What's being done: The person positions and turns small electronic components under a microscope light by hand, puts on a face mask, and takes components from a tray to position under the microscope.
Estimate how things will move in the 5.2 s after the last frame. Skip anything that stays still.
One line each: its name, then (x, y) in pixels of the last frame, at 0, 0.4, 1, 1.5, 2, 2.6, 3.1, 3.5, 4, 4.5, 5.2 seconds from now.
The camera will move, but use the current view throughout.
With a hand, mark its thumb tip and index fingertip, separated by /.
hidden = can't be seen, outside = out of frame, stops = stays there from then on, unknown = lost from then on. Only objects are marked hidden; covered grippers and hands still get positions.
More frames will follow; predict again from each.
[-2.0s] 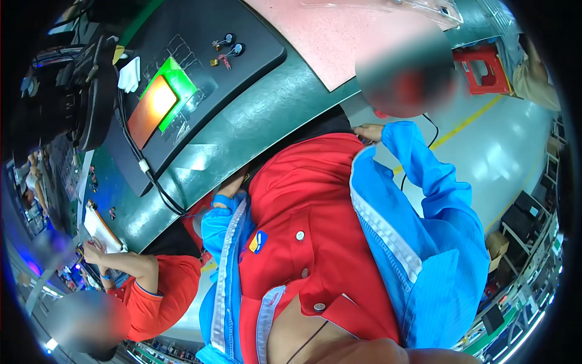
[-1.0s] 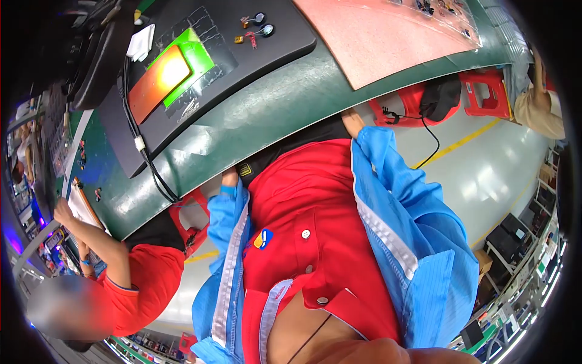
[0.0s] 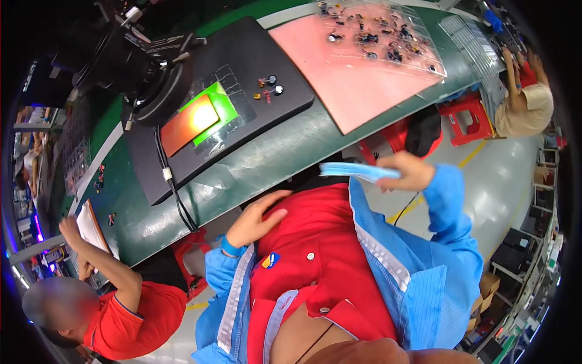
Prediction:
blue and white face mask: (358, 171) (305, 133) (312, 121) (295, 122) (288, 125) (290, 112) (296, 150) (278, 155) (286, 141) (287, 126) (274, 114)
left hand: (286, 212)/(290, 194) (309, 140)/(296, 112) (300, 106)/(285, 90) (288, 118)/(272, 106) (275, 130)/(260, 123) (263, 146)/(203, 130) (255, 158)/(245, 140) (245, 165)/(231, 147) (261, 154)/(245, 133) (254, 141)/(241, 124) (244, 127)/(223, 111)
right hand: (381, 187)/(379, 181) (347, 149)/(332, 147) (340, 133)/(320, 111) (323, 146)/(316, 131) (300, 161)/(282, 117) (329, 92)/(308, 85) (233, 11)/(233, 6) (185, 41)/(173, 40) outside (213, 58)/(223, 52) (267, 77)/(257, 68)

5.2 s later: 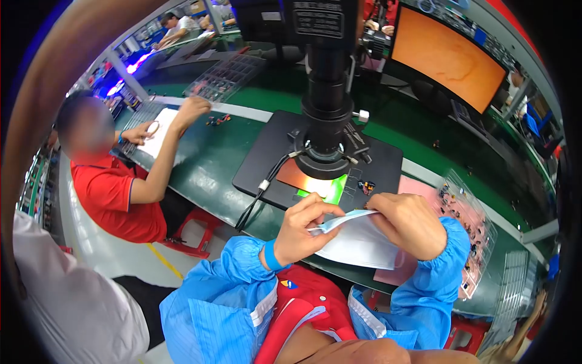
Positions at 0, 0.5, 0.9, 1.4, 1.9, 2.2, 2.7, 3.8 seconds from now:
blue and white face mask: (359, 239) (355, 220) (359, 218) (373, 281) (399, 310) (404, 314) (398, 308) (352, 307)
small wired electronic component: hidden hidden hidden hidden hidden hidden (425, 133) (436, 138)
left hand: (340, 228)/(342, 211) (321, 204)/(313, 202) (303, 204)/(292, 203) (255, 246)/(268, 261) (285, 277)/(298, 288) (302, 273)/(312, 282) (313, 243)/(316, 256) (217, 189)/(223, 201)
right hand: (376, 220)/(377, 211) (395, 208)/(399, 198) (429, 211)/(450, 220) unknown

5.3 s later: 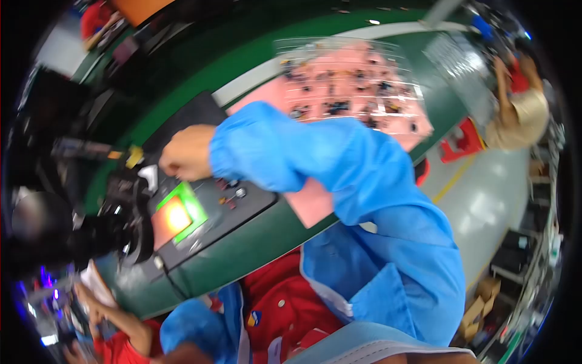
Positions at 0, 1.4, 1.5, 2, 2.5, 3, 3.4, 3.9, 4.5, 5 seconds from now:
blue and white face mask: (373, 344) outside outside outside outside outside outside outside (243, 363) (300, 361)
small wired electronic component: (168, 168) (178, 216) (181, 215) (192, 221) (193, 211) (145, 246) (115, 262) stops
left hand: outside (169, 233)/(158, 230) (176, 229)/(167, 225) (178, 227)/(171, 225) (179, 227)/(173, 223) (146, 246)/(138, 240) (192, 297)/(188, 301) outside (190, 357)/(186, 355) outside
right hand: (182, 171)/(178, 171) (179, 230)/(167, 227) (178, 228)/(166, 230) (179, 222)/(170, 217) (203, 175)/(188, 161) (183, 174)/(182, 166) (178, 169)/(174, 168) (291, 359)/(288, 344) (254, 341)/(265, 335) outside/(339, 343)

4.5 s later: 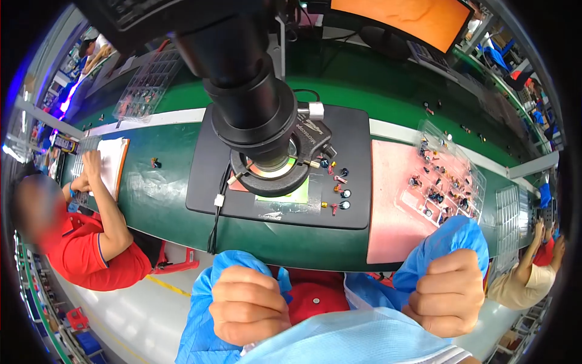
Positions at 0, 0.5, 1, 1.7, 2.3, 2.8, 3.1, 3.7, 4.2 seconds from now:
blue and white face mask: (355, 337) (362, 353) (367, 353) hidden hidden hidden hidden hidden hidden
small wired electronic component: hidden hidden hidden (277, 191) (261, 201) (261, 203) (262, 203) (159, 132) (159, 132)
small wired electronic component: hidden hidden hidden hidden hidden hidden hidden (324, 161) (280, 197)
left hand: (295, 319)/(281, 315) (302, 351)/(273, 349) (327, 262)/(322, 263) (271, 187)/(268, 175) (271, 189)/(266, 179) (274, 191)/(270, 180) (274, 191)/(272, 182) (181, 161)/(177, 153) (291, 192)/(283, 179)
right hand: (405, 308)/(412, 305) (408, 357)/(409, 340) (315, 155)/(313, 137) (290, 189)/(286, 178) (418, 114)/(419, 115) (389, 98)/(400, 88) (381, 99)/(379, 94) (320, 154)/(318, 147) (293, 181)/(286, 167)

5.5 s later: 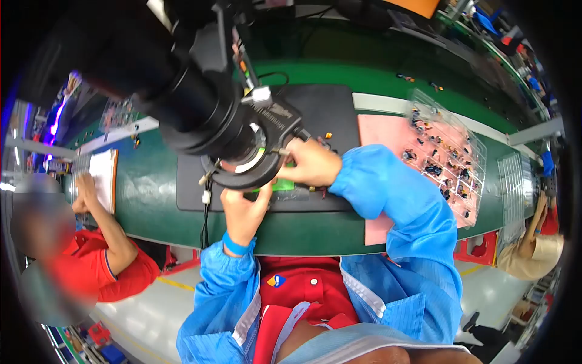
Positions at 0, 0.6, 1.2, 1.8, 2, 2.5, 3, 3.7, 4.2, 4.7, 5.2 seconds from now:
small wired electronic component: (257, 189) (248, 188) (241, 187) (180, 178) (149, 160) stops
small wired electronic component: hidden hidden hidden (279, 143) (281, 161) (278, 175) (199, 172) (148, 154) stops
small wired electronic component: hidden hidden hidden hidden hidden hidden (297, 153) (260, 179) (252, 185) (250, 185) (167, 159)
left hand: (268, 181)/(266, 171) (262, 179)/(255, 171) (264, 180)/(257, 168) (218, 187)/(214, 174) (274, 177)/(268, 165) (270, 178)/(269, 170) (205, 172)/(200, 165) (258, 182)/(254, 177) (260, 180)/(254, 177) (261, 180)/(255, 176) (162, 172)/(156, 170)
right hand: (273, 174)/(275, 165) (394, 81)/(412, 62) (364, 70)/(365, 67) (289, 145)/(295, 135) (283, 153)/(280, 149) (282, 169)/(276, 153) (287, 159)/(281, 143) (273, 166)/(268, 145) (292, 158)/(286, 135) (319, 143)/(317, 138) (300, 137)/(304, 130)

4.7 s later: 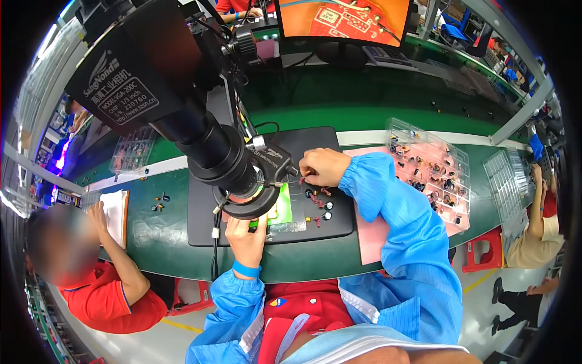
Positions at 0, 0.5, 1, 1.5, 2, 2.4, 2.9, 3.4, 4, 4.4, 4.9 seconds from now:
small wired electronic component: (254, 223) (178, 200) (160, 210) (160, 210) (160, 210) (160, 210) hidden hidden hidden hidden hidden
small wired electronic component: (305, 178) (298, 174) (281, 209) (275, 204) (272, 200) (246, 210) (195, 213) (161, 203) stops
small wired electronic component: hidden hidden hidden hidden hidden hidden (287, 179) (262, 211) (267, 228) (166, 190) (166, 190)
small wired electronic component: hidden hidden hidden hidden hidden hidden hidden hidden (293, 183) (283, 201) (251, 228)
left hand: (263, 214)/(258, 211) (175, 209)/(171, 207) (278, 218)/(268, 211) (268, 220)/(263, 215) (264, 219)/(259, 215) (239, 216)/(237, 214) (213, 217)/(207, 210) (282, 214)/(278, 204) (280, 211)/(275, 206) (287, 213)/(278, 208) (259, 217)/(256, 210)
right hand: (310, 179)/(308, 175) (293, 175)/(296, 169) (275, 207)/(264, 201) (275, 210)/(272, 205) (273, 207)/(272, 197) (301, 199)/(289, 171) (303, 193)/(298, 188) (314, 201)/(302, 191) (294, 187)/(288, 181) (298, 203)/(294, 196) (286, 177)/(284, 162)

